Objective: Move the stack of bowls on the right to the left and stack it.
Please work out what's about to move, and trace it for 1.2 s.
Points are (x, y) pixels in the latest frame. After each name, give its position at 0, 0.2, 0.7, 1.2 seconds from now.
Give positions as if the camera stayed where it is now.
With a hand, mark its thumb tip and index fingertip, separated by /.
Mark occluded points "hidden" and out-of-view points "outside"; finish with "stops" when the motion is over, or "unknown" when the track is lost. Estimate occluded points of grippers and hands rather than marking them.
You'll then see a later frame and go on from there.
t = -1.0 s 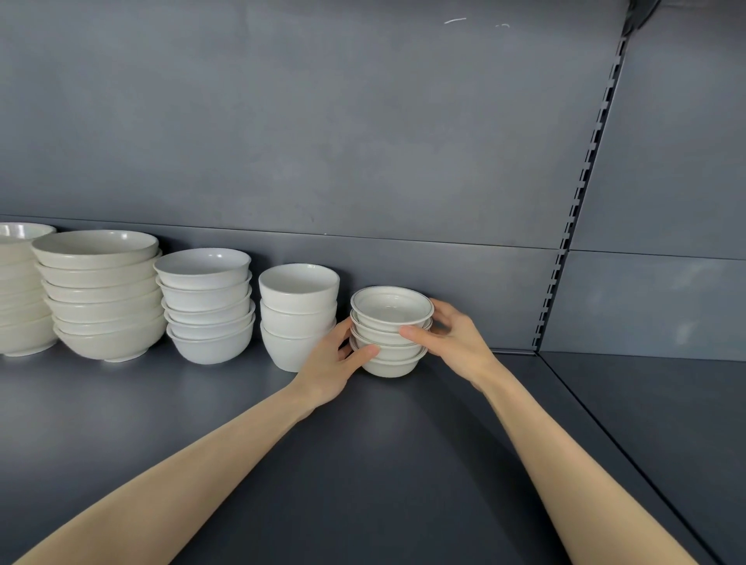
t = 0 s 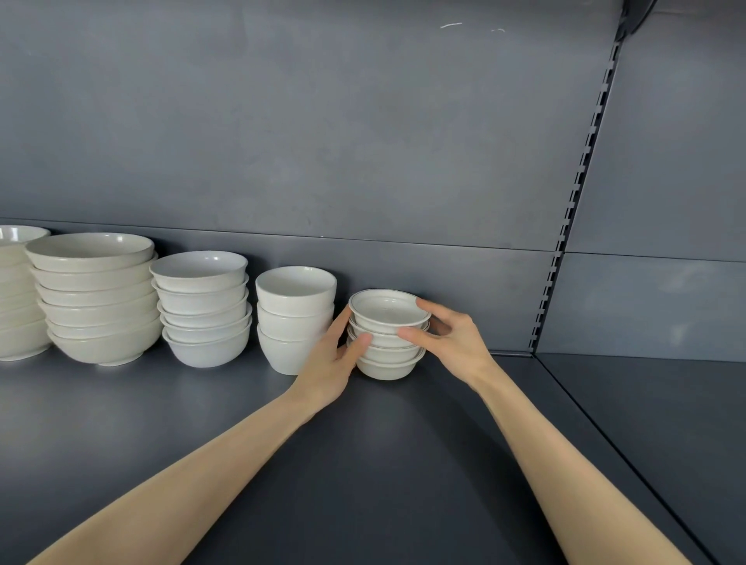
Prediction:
left hand: (373, 331)/(365, 297) (369, 331)/(358, 298) (369, 331)/(356, 297) (350, 342)/(346, 324)

